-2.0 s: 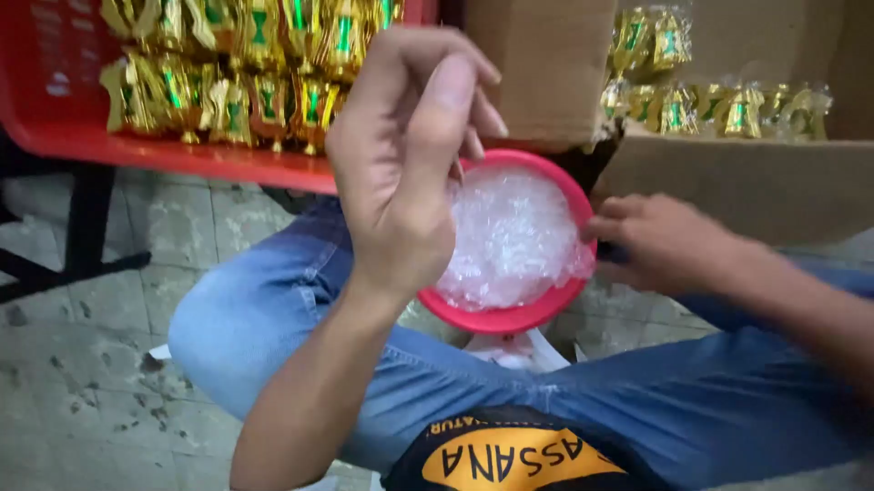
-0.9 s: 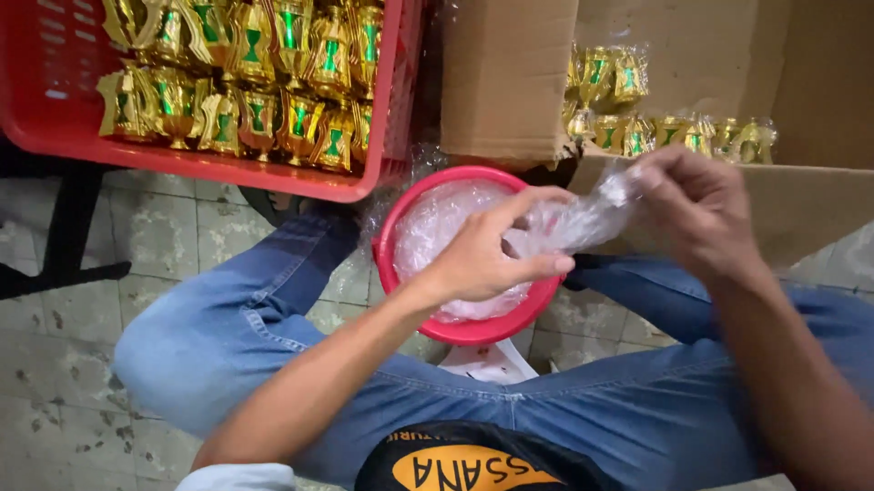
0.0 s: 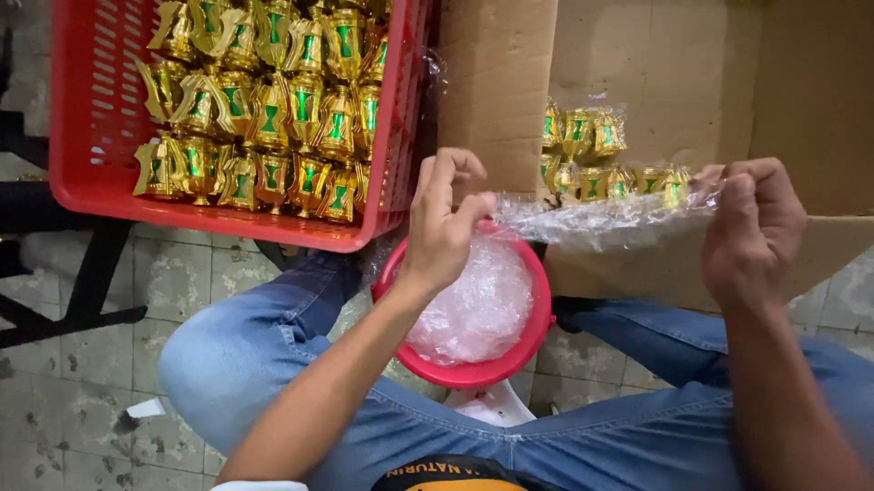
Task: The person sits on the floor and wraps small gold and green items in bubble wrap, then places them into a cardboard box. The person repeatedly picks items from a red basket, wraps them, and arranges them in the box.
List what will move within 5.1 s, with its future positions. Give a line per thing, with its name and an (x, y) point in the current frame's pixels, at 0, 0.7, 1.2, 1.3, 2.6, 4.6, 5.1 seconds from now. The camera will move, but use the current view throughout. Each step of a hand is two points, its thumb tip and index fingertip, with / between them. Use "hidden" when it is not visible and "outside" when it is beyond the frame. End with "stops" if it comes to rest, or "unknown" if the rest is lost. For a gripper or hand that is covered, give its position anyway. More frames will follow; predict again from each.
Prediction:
clear plastic bag: (601, 218) (586, 216) (545, 154) (563, 160) (575, 248) hidden hidden
left hand: (488, 201)/(480, 181) (524, 211)/(504, 241) (514, 227)/(491, 217) (520, 209)/(520, 201) (528, 289)/(540, 197) unknown
right hand: (737, 176)/(721, 189) (663, 179)/(689, 174) (609, 192)/(618, 184) (579, 220)/(578, 214) (599, 201)/(588, 202) (253, 168)/(210, 154) (481, 72)/outside

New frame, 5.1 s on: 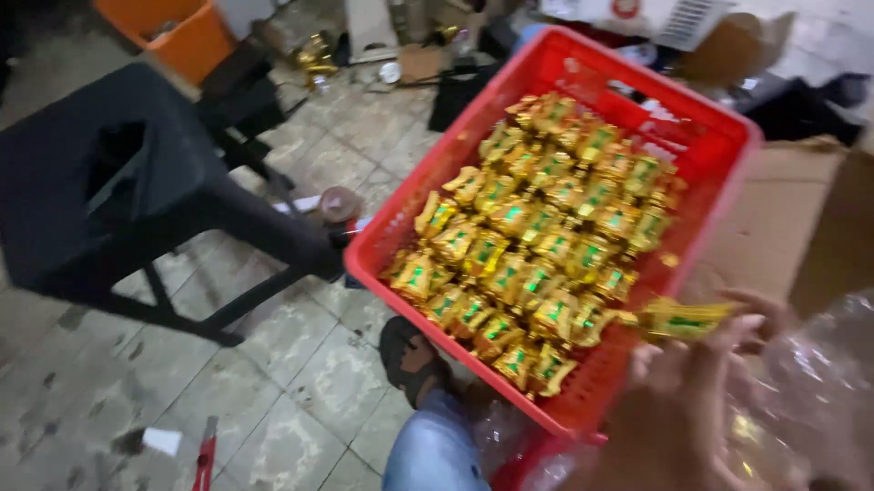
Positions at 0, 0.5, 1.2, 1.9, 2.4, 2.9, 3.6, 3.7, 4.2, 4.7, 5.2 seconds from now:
gold and green trophy cup: (683, 321) (795, 395) outside outside outside outside outside outside outside outside outside

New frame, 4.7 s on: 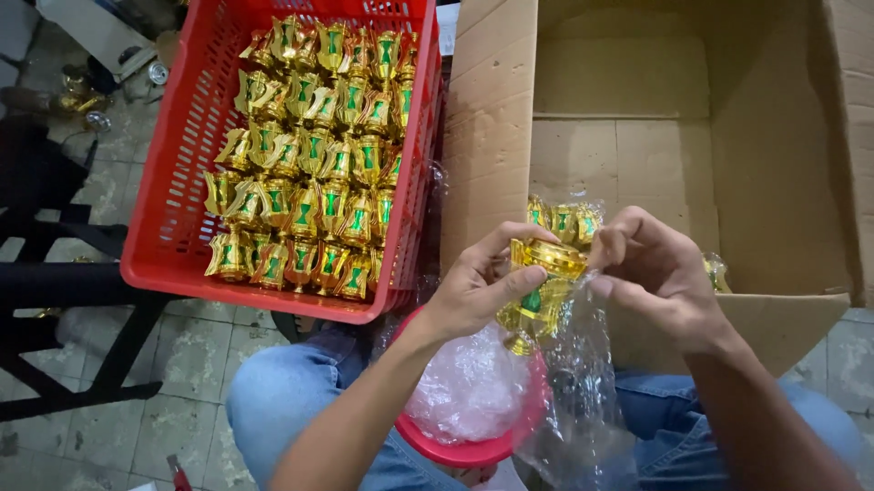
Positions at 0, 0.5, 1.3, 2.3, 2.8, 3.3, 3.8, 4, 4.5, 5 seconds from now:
clear plastic bag: (574, 382) (567, 331) (563, 365) (457, 333) (441, 335) (534, 336) (526, 302) (522, 302) (533, 301) (527, 280)
gold and green trophy cup: (538, 286) (520, 264) (532, 282) (506, 266) (510, 283) (527, 283) (514, 298) (517, 302) (534, 284) (524, 272)
left hand: (541, 272)/(552, 244) (543, 270)/(515, 216) (534, 303)/(533, 246) (472, 220)/(494, 210) (489, 235)/(506, 229) (524, 265)/(528, 250) (520, 261)/(523, 268) (510, 258)/(514, 261) (497, 263)/(518, 254) (491, 275)/(486, 268)
right hand: (592, 282)/(612, 269) (572, 244)/(576, 239) (546, 264)/(549, 260) (562, 276)/(567, 248) (547, 285)/(556, 275) (543, 265)/(556, 268) (554, 293)/(548, 260) (557, 305)/(536, 268) (563, 290)/(571, 284) (557, 293)/(576, 293)

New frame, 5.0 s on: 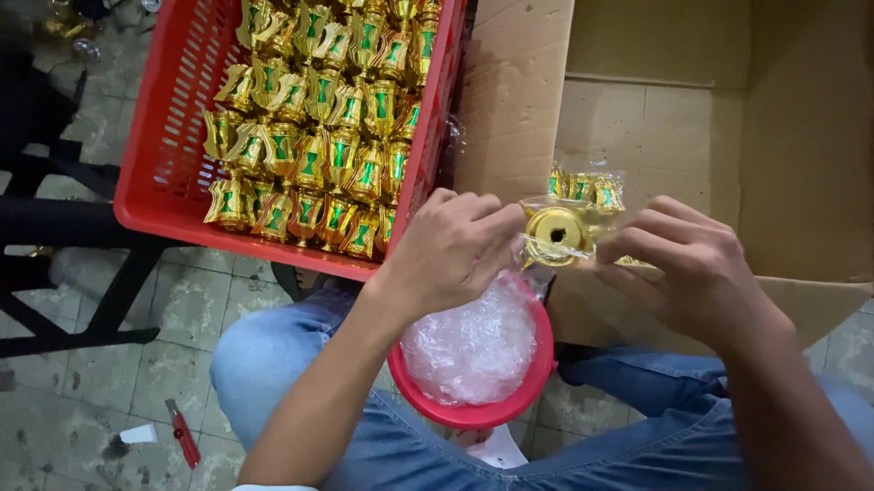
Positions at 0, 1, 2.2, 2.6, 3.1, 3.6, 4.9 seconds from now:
clear plastic bag: (557, 248) (526, 240) (600, 206) (585, 223) (525, 240) (499, 244) (505, 237)
gold and green trophy cup: (554, 240) (525, 248) (548, 243) (556, 250) (524, 265) (515, 265) (503, 253)
left hand: (520, 241)/(514, 233) (494, 238)/(478, 199) (540, 290)/(551, 209) (554, 297)/(555, 223) (493, 221)/(464, 223) (449, 209)/(438, 219) (483, 194)/(466, 222)
right hand: (587, 265)/(609, 266) (553, 274)/(565, 254) (562, 327)/(593, 258) (556, 281)/(577, 257) (521, 292)/(513, 267) (523, 295)/(509, 272) (508, 283)/(501, 252)

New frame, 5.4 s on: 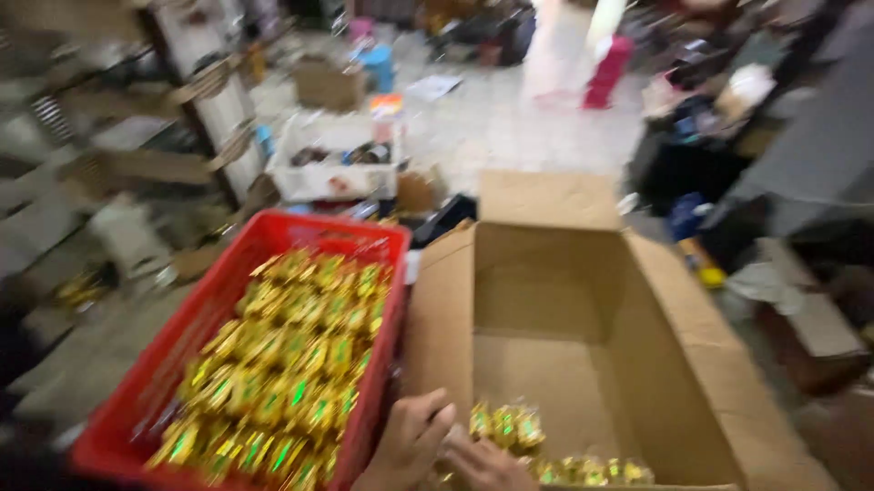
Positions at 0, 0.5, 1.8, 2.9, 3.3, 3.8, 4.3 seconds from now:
clear plastic bag: (455, 443) hidden (503, 404) (499, 469) (514, 448) (521, 438) (520, 440)
gold and green trophy cup: (448, 466) hidden (479, 455) (476, 490) (480, 475) (481, 479) (484, 489)
left hand: (452, 406)/(427, 428) (452, 397)/(447, 390) (473, 482)/(477, 449) outside/(476, 468) outside/(467, 424) (482, 490)/(470, 452) outside/(461, 463)
right hand: (454, 469)/(438, 462) (489, 421)/(475, 408) (468, 460)/(482, 430) outside/(462, 487) outside/(477, 472) outside/(488, 460) outside/(494, 479)

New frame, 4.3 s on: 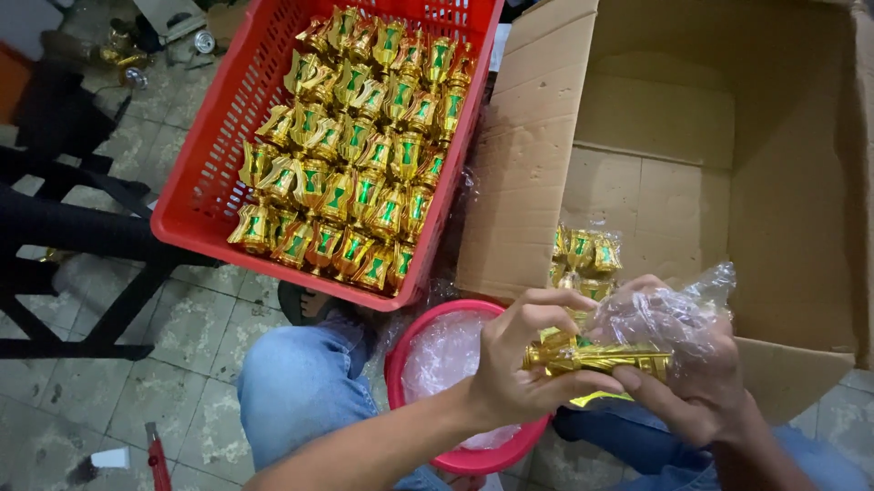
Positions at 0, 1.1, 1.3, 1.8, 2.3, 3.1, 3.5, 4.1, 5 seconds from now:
clear plastic bag: (662, 316) (644, 275) (652, 279) (655, 312) (663, 310) (679, 313) (671, 298) (652, 321) (628, 364)
gold and green trophy cup: (595, 360) (591, 308) (585, 314) (595, 346) (599, 347) (584, 320) (586, 309) (579, 318) (579, 348)
left hand: (613, 393)/(571, 328) (572, 305)/(555, 285) (567, 314)/(548, 288) (588, 350)/(561, 303) (586, 327)/(583, 310) (565, 295)/(579, 295) (553, 283)/(569, 278) (557, 286)/(576, 282) (570, 312)/(584, 315)
right hand: (617, 371)/(604, 345) (625, 392)/(662, 274) (597, 383)/(653, 283) (635, 363)/(644, 328) (613, 368)/(635, 314) (738, 284)/(737, 245) (684, 297)/(688, 246) (688, 343)/(670, 292) (663, 334)/(639, 314)

